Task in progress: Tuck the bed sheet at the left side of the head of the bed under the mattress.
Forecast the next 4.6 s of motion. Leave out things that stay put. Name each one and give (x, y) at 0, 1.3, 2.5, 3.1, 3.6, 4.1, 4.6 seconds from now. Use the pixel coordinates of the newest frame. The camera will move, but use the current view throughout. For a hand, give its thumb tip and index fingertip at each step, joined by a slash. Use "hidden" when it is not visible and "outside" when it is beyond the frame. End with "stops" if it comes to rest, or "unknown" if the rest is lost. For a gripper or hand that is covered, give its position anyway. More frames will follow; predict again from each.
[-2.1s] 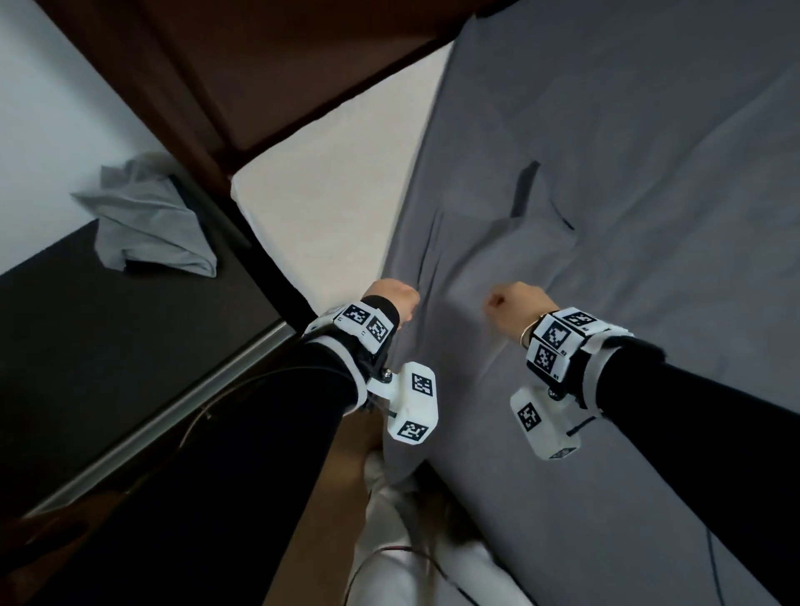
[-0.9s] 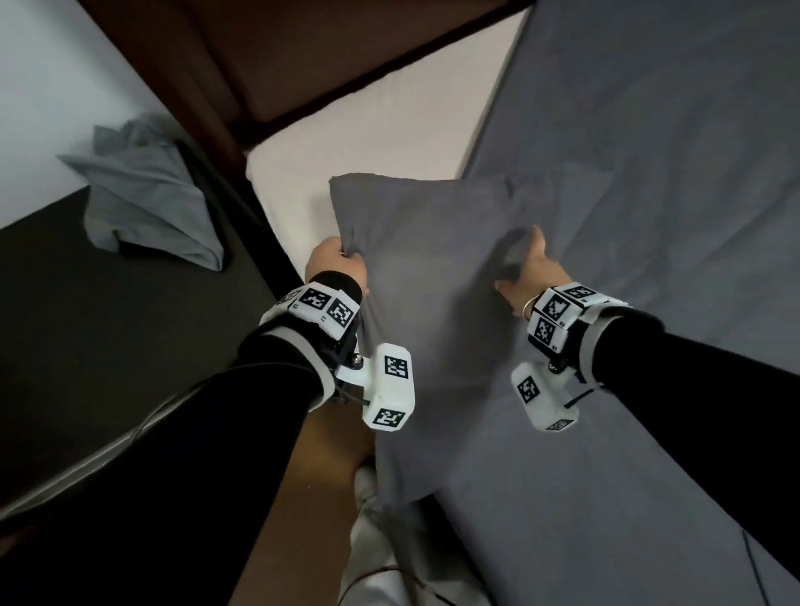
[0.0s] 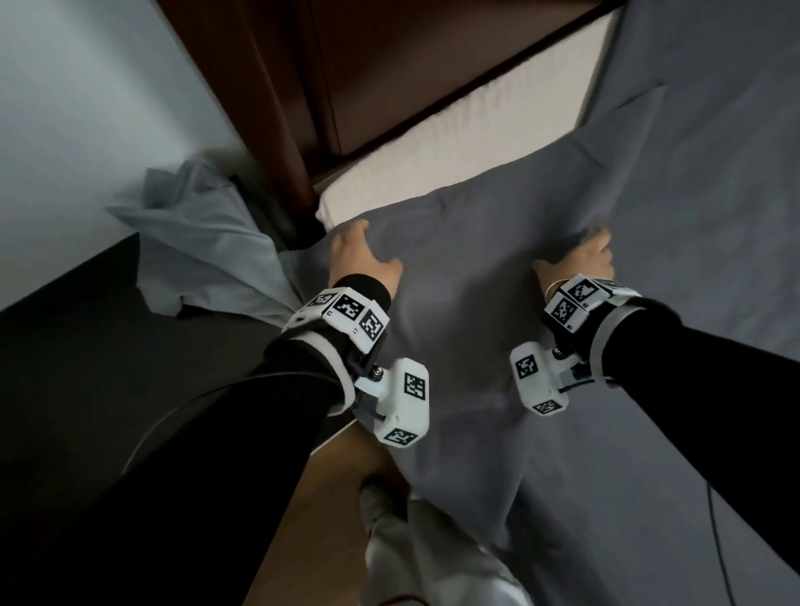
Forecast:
dark grey bed sheet: (638, 262) (578, 195) (676, 168) (633, 165) (545, 178) (539, 180) (526, 256)
left hand: (393, 257)/(362, 221) (290, 168)/(283, 166) (469, 154)/(465, 127) (380, 156)/(371, 151) (302, 207)/(307, 207) (315, 217)/(322, 219) (312, 223)/(309, 223)
right hand: (536, 264)/(597, 238) (407, 210)/(401, 210) (540, 176)/(531, 152) (464, 171)/(453, 139) (385, 192)/(368, 164) (388, 196)/(369, 164) (364, 190)/(346, 162)

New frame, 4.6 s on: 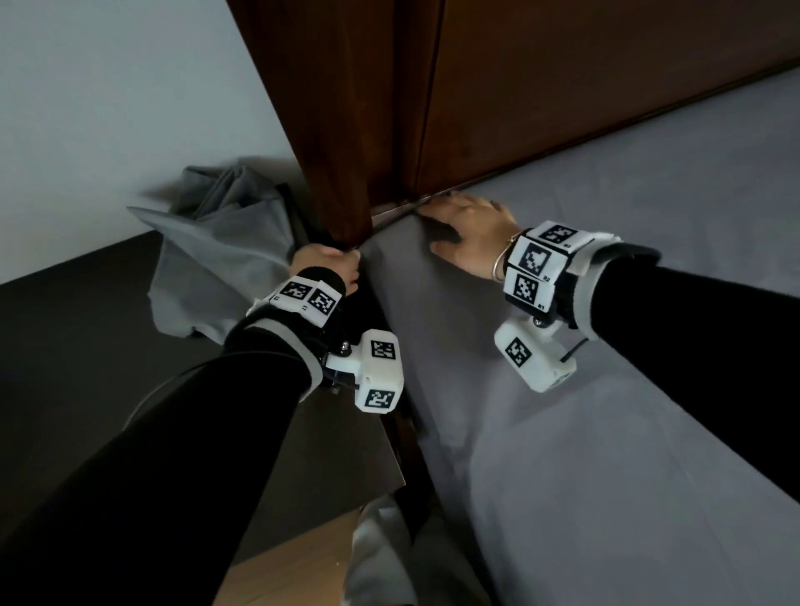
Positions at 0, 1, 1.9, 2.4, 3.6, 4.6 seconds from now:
dark grey bed sheet: (612, 375) (622, 389) (601, 394) (664, 394) outside (789, 358)
left hand: (359, 260)/(357, 263) (384, 231)/(411, 260) (397, 237)/(389, 224) (456, 216)/(411, 215) (655, 201)/(662, 145) (717, 220)/(740, 175)
right hand: (430, 241)/(416, 201) (440, 210)/(446, 191) (446, 216)/(457, 194) (510, 213)/(507, 172) (736, 189)/(752, 143) outside

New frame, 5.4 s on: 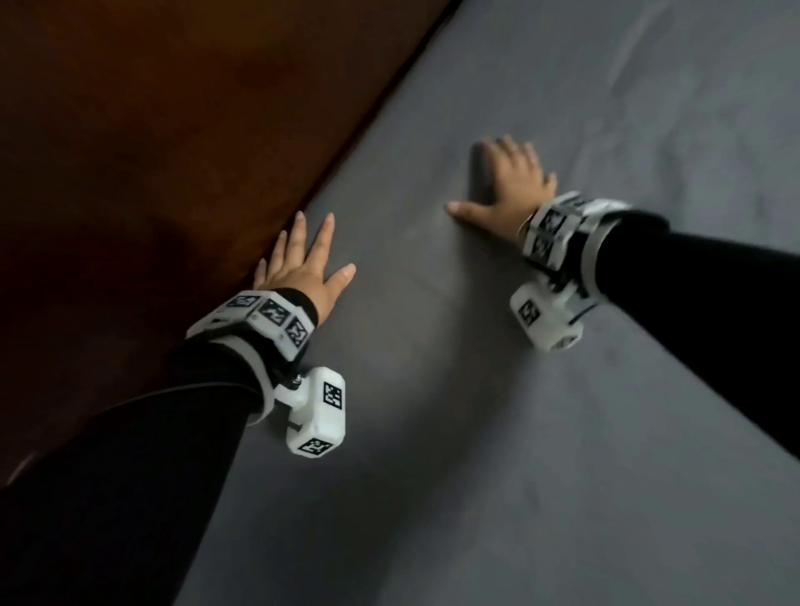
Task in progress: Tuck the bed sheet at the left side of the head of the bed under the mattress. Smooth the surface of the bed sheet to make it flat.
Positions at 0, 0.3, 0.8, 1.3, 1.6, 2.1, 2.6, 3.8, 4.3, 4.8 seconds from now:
dark grey bed sheet: (525, 350) (522, 348) (522, 332) (557, 391) (618, 432) outside outside outside outside outside
left hand: (351, 265)/(328, 215) (336, 270)/(316, 222) (166, 525)/(134, 465) outside/(233, 525) outside/(385, 580) outside outside outside outside outside
right hand: (446, 205)/(486, 139) (364, 268)/(384, 180) outside/(169, 552) outside/(404, 518) outside outside outside outside outside outside

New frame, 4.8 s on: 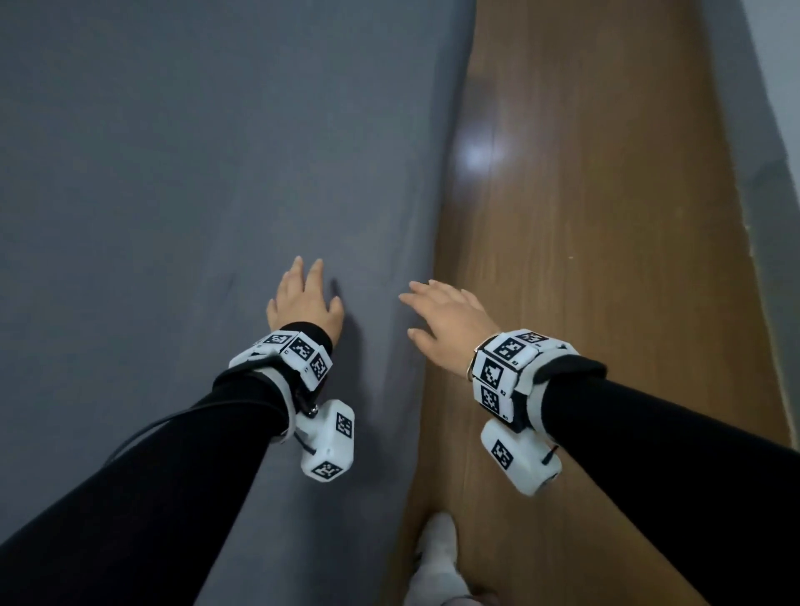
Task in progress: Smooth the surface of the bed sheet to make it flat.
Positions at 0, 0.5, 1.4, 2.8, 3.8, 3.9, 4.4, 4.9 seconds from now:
dark grey bed sheet: (212, 250) (248, 113) outside outside outside outside outside outside
left hand: (333, 296)/(313, 258) (293, 166)/(266, 151) outside outside outside outside outside outside
right hand: (409, 325)/(399, 288) (336, 176)/(317, 146) outside outside outside outside outside outside

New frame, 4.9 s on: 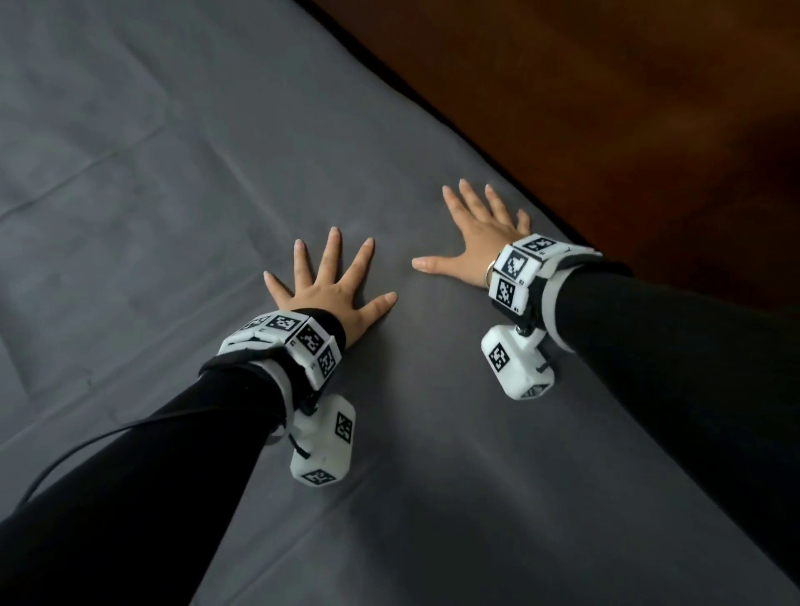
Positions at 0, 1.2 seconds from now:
dark grey bed sheet: (275, 275) (290, 248)
left hand: (397, 291)/(371, 239) (400, 282)/(369, 221)
right hand: (414, 262)/(448, 186) (464, 256)/(530, 205)

